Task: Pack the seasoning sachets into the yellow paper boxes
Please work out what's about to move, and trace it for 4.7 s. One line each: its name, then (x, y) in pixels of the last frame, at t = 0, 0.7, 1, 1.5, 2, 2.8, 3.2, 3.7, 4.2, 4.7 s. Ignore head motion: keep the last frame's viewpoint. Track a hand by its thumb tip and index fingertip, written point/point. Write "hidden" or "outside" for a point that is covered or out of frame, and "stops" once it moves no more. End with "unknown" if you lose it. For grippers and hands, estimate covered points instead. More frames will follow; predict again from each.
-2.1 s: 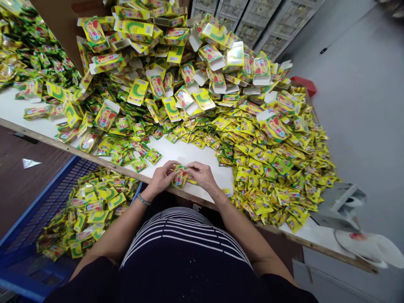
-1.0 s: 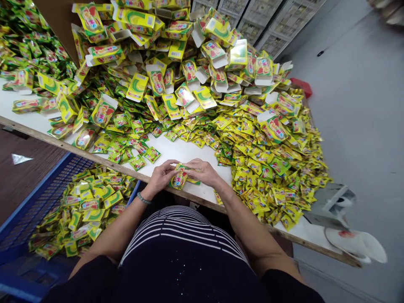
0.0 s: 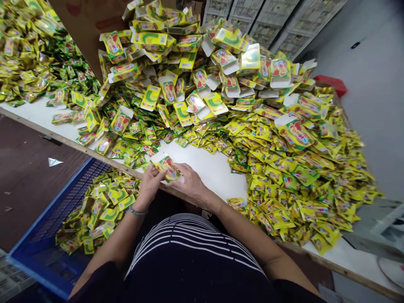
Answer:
yellow paper box: (168, 168) (162, 166) (175, 167) (174, 173) (166, 174) (172, 180) (167, 179) (179, 182) (183, 184) (205, 177)
green seasoning sachet: hidden hidden hidden (189, 173) (189, 173) (189, 173) (190, 171) (194, 172) (194, 174) (210, 164)
yellow seasoning sachet: hidden hidden hidden (205, 169) (204, 155) (184, 169) (176, 167) hidden hidden hidden
left hand: (169, 168)/(164, 164) (162, 161)/(157, 159) (178, 161)/(172, 162) (179, 162)/(174, 161) (173, 163)/(169, 163) (181, 171)/(181, 169) (174, 169)/(170, 167) (188, 173)/(185, 171) (192, 183)/(192, 175) (209, 174)/(208, 171)
right hand: (168, 179)/(171, 163) (185, 146)/(183, 142) (197, 148)/(195, 144) (206, 165)/(209, 163) (211, 159)/(206, 154) (184, 165)/(183, 164) (187, 171)/(194, 170) (192, 170)/(194, 170) (191, 171)/(192, 168) (211, 164)/(209, 155)

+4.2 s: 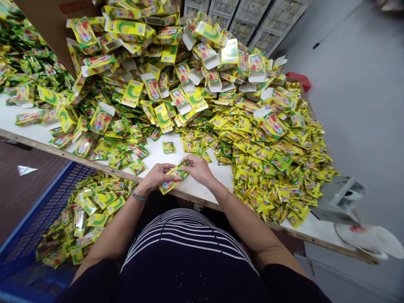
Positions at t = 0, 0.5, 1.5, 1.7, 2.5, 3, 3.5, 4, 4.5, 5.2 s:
yellow paper box: (172, 181) (193, 172) (196, 183) (195, 184) (198, 184) (198, 184) (200, 184) (199, 186) (198, 185) hidden
green seasoning sachet: (182, 170) (197, 159) hidden hidden hidden hidden hidden hidden hidden hidden
left hand: (181, 179)/(180, 171) (197, 169)/(196, 166) (197, 178)/(189, 167) (197, 179)/(195, 174) (200, 180)/(192, 170) (199, 180)/(197, 169) (199, 181)/(200, 171) (197, 181)/(200, 174) (197, 174)/(198, 175) (192, 151)/(185, 148)
right hand: (179, 168)/(181, 164) (198, 159)/(196, 151) (207, 172)/(209, 163) (202, 176)/(200, 174) (200, 173)/(199, 173) (202, 175)/(197, 175) (209, 177)/(201, 175) (204, 181)/(198, 172) (204, 174)/(199, 173) (207, 161)/(209, 160)

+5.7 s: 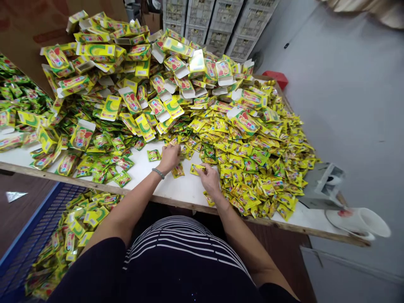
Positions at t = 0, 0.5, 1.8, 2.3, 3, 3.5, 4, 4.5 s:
yellow paper box: (130, 124) (130, 124) (177, 186) (175, 187) (174, 189) stops
bunch of yellow sachets: (197, 169) (184, 176) (186, 171) (184, 171) hidden hidden hidden hidden
left hand: (182, 156)/(181, 153) (186, 172)/(183, 172) (182, 178)/(178, 174) (179, 180)/(178, 176) (177, 184)/(177, 179) (176, 184)/(169, 173) stops
right hand: (196, 166)/(198, 167) (182, 175)/(185, 173) (187, 170)/(184, 168) (185, 169)/(179, 169) (175, 176)/(176, 177) (174, 175)/(174, 179) (174, 180)/(178, 182) (172, 181)/(178, 187)

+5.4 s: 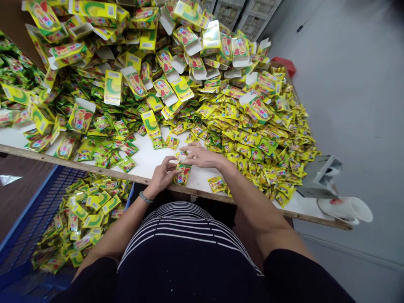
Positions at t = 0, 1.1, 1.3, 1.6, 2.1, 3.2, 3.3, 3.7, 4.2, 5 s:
yellow paper box: (182, 174) (183, 175) (182, 175) (182, 174) (183, 176) (88, 192) hidden hidden hidden hidden
green seasoning sachet: (158, 143) (158, 143) (158, 143) (158, 143) (158, 143) (158, 143) (158, 143) (159, 142) (178, 164) hidden
bunch of yellow sachets: hidden (182, 156) (182, 156) (182, 156) (182, 156) (180, 158) (180, 158) (184, 161) (183, 159) (187, 166)
left hand: (182, 171)/(177, 161) (183, 170)/(175, 161) (183, 170)/(175, 163) (183, 171)/(177, 163) (183, 171)/(180, 161) (95, 181)/(91, 175) (92, 175)/(87, 172) (160, 139)/(152, 140) (181, 155)/(179, 158) (157, 126)/(143, 122)
right hand: (183, 165)/(185, 168) (186, 164)/(182, 166) (183, 164)/(182, 164) (184, 164)/(181, 164) (185, 169)/(183, 162) (180, 156)/(177, 147) (179, 158)/(178, 153) (184, 160)/(188, 159) (185, 156)/(188, 157) (186, 164)/(185, 165)

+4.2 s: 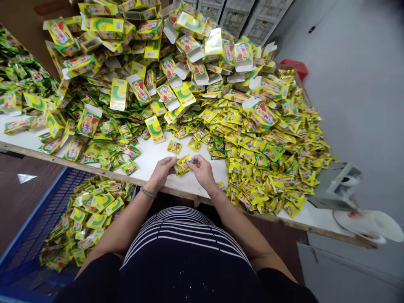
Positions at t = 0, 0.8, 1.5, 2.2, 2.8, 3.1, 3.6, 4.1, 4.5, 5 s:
yellow paper box: (155, 129) (152, 127) (158, 135) (179, 171) (186, 179) (186, 177) (189, 180) (187, 178) (186, 179) (182, 180)
bunch of yellow sachets: (184, 163) (188, 171) (197, 168) (204, 161) (194, 161) (194, 159) (195, 164) (193, 164) (191, 167) hidden
left hand: (182, 160)/(180, 162) (159, 130)/(147, 127) (164, 139)/(157, 129) (185, 170)/(181, 170) (194, 176)/(191, 170) (195, 174)/(192, 168) (199, 176)/(192, 169) (193, 176)/(188, 169) (193, 176)/(189, 170) (184, 175)/(179, 164)
right hand: (186, 161)/(190, 162) (187, 169)/(187, 169) (196, 167)/(197, 168) (203, 161)/(204, 159) (192, 162)/(194, 157) (195, 161)/(195, 154) (197, 166)/(193, 161) (193, 165)/(196, 162) (190, 166)/(191, 167) (184, 167)/(184, 169)

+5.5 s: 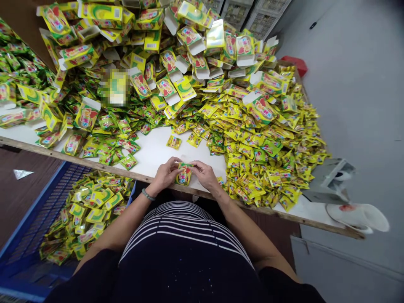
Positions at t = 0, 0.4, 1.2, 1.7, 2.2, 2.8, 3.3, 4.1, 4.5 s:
yellow seasoning sachet: (174, 142) (174, 142) (174, 142) (174, 142) (174, 142) (176, 142) (175, 150) (183, 157) (185, 160)
yellow seasoning sachet: (194, 141) (194, 141) (194, 141) (194, 141) (194, 141) (194, 141) (194, 141) (185, 165) (187, 165)
green seasoning sachet: hidden hidden hidden hidden hidden (214, 146) (199, 150) (190, 157) (191, 159)
left hand: (185, 170)/(182, 163) (185, 169)/(178, 161) (184, 169)/(185, 162) (178, 165)/(178, 162) (104, 168)/(99, 169) (177, 141)/(171, 138) (179, 152)/(173, 151) (184, 157)/(180, 156) (188, 169)/(183, 161)
right hand: (189, 167)/(187, 165) (187, 164)/(183, 165) (189, 167)/(185, 163) (191, 153)/(188, 157) (196, 147)/(196, 143) (214, 147)/(212, 143) (204, 157)/(201, 158) (186, 160)/(190, 158) (188, 162)/(189, 162)

